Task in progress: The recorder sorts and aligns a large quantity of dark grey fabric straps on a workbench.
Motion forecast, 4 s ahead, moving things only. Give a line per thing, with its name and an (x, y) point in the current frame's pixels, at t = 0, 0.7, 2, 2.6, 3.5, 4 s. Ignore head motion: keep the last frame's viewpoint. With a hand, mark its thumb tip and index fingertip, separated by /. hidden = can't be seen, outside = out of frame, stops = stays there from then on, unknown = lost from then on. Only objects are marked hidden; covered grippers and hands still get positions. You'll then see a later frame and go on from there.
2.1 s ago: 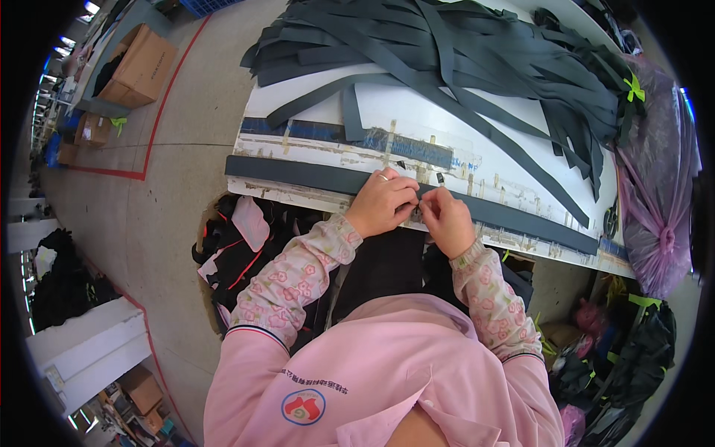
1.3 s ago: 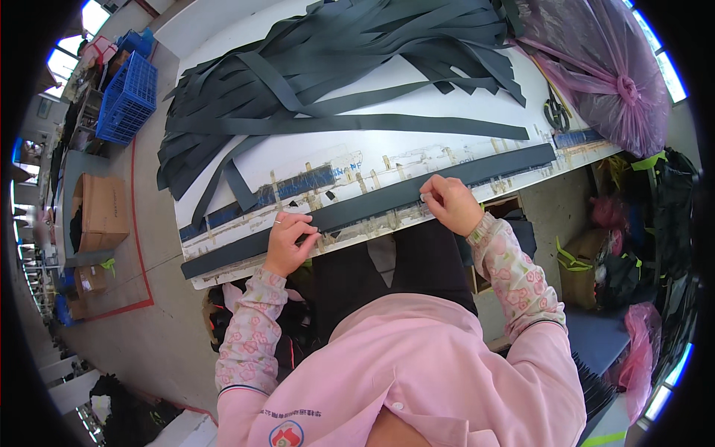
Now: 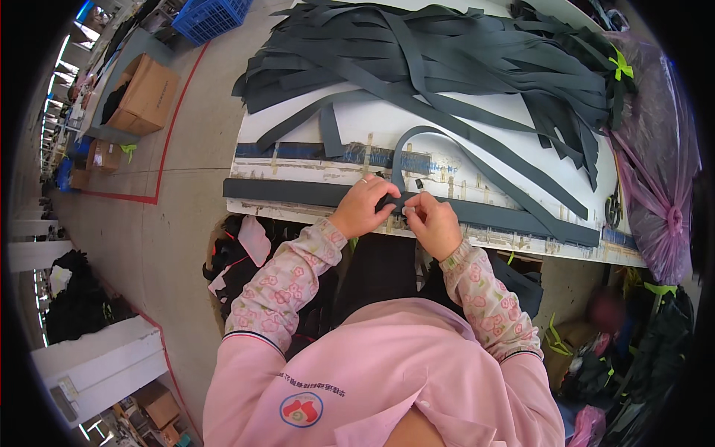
small white marking chalk: (404, 210) (484, 212) (410, 206) (473, 208) (438, 227) (400, 209)
right hand: (409, 213)/(411, 208) (487, 213)/(489, 211) (414, 208)/(417, 204) (476, 207)/(477, 207) (441, 224)/(440, 214) (404, 211)/(405, 206)

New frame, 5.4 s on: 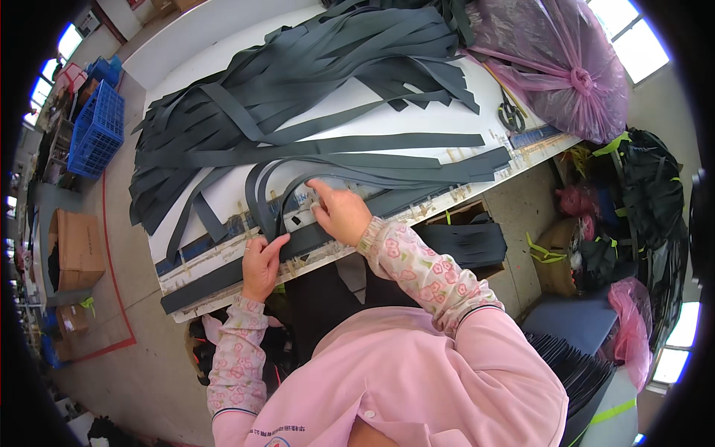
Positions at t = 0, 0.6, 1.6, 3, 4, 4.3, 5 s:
small white marking chalk: hidden (300, 248) (388, 213) (311, 244) (389, 204) (340, 253) (303, 248)
left hand: (279, 252)/(284, 238) (293, 251)/(293, 233) (296, 257)/(289, 236) (295, 249)/(297, 229) (297, 256)/(291, 231) (289, 250)/(289, 231) (294, 250)/(295, 232)
right hand: (319, 210)/(313, 186) (305, 248)/(305, 243) (392, 207)/(392, 205) (314, 243)/(314, 238) (391, 206)/(392, 201) (340, 254)/(334, 247) (305, 247)/(308, 243)

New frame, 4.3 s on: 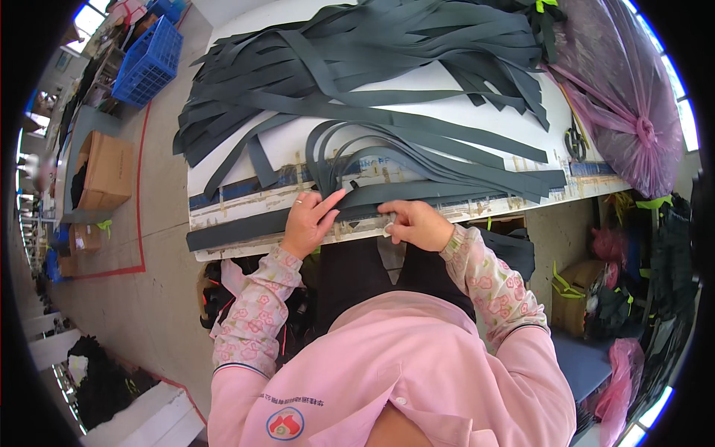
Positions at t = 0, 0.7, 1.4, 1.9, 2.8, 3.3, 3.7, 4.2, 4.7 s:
small white marking chalk: (389, 229) (351, 215) (449, 200) (451, 194) (349, 214) (395, 200) (446, 200) (447, 194) hidden
right hand: (389, 231)/(383, 222) (353, 215)/(357, 211) (454, 197)/(458, 197) (456, 195)/(457, 193) (353, 213)/(356, 210) (398, 199)/(399, 196) (450, 199)/(453, 197) (451, 195)/(452, 193) (368, 182)/(366, 164)

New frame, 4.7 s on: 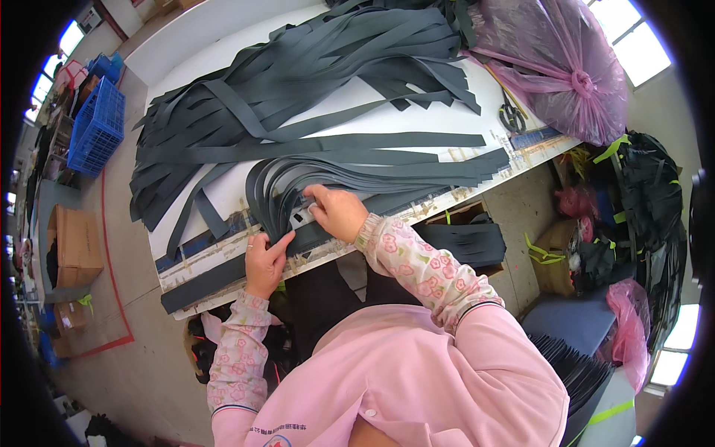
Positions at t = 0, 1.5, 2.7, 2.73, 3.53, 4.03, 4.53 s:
stack of dark grey fabric straps: (304, 237) (309, 232) (291, 222) (291, 222) (310, 233) (309, 235) (296, 222)
small white marking chalk: hidden (391, 209) (303, 244) (303, 244) (391, 209) (328, 239) (309, 242)
left hand: (285, 250)/(292, 232) (299, 251)/(295, 227) (297, 246)/(301, 222) (297, 246)/(301, 222) (301, 250)/(297, 225) (288, 247)/(296, 227) (300, 245)/(304, 220)
right hand: (313, 210)/(308, 193) (394, 206)/(397, 203) (307, 243)/(308, 240) (307, 242)/(309, 239) (395, 206)/(396, 203) (331, 238)/(323, 223) (312, 242)/(313, 239)

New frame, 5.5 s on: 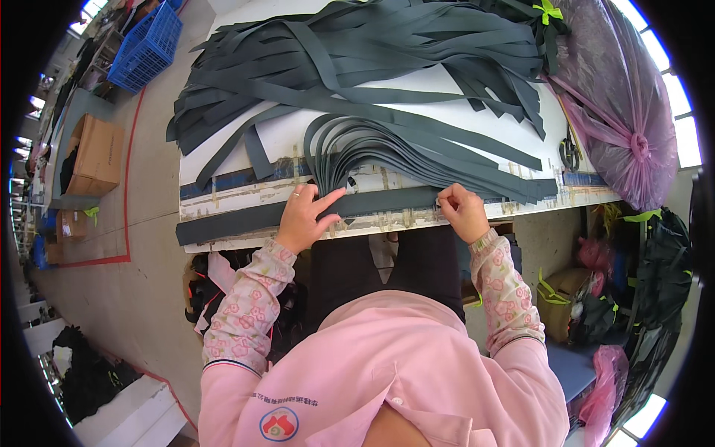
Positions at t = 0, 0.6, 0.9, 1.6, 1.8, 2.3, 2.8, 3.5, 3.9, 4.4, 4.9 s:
stack of dark grey fabric straps: (353, 205) (351, 203) (335, 189) (337, 189) (339, 187) (356, 204) (353, 204) (353, 203) (350, 202) (344, 205) (340, 190)
small white marking chalk: (439, 201) (376, 224) (366, 220) (343, 212) (343, 212) (435, 195) (439, 202) (432, 203) (368, 237) (356, 208) (343, 215)
right hand: (443, 201)/(445, 199) (379, 225)/(372, 208) (351, 204)/(352, 195) (347, 212)/(350, 210) (347, 212)/(350, 210) (435, 195)/(436, 194) (443, 201)/(445, 200) (435, 203)/(434, 201) (369, 240)/(360, 221) (359, 211)/(360, 204) (350, 214)/(351, 211)

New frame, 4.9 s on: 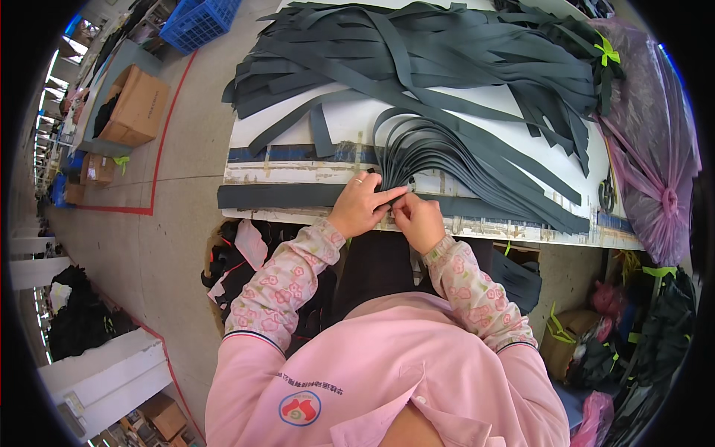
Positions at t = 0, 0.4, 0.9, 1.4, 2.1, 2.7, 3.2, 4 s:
stack of dark grey fabric straps: (395, 184) (409, 201) (405, 202) (401, 202) (394, 184) (408, 201) (408, 202) (420, 149)
small white marking chalk: (393, 210) (486, 214) (481, 218) (447, 213) (392, 208) (489, 214) (481, 218) (435, 186)
left hand: (385, 207)/(408, 190) (387, 211)/(403, 189) (385, 215)/(399, 191) (377, 205)/(394, 190) (384, 207)/(407, 189) (385, 214)/(403, 190) (384, 214)/(400, 191) (392, 168)/(413, 151)
right hand: (400, 210)/(402, 207) (490, 212)/(491, 212) (488, 215)/(488, 212) (420, 219)/(414, 199) (397, 209)/(399, 207) (491, 214)/(493, 213) (486, 215)/(487, 215) (426, 205)/(432, 193)

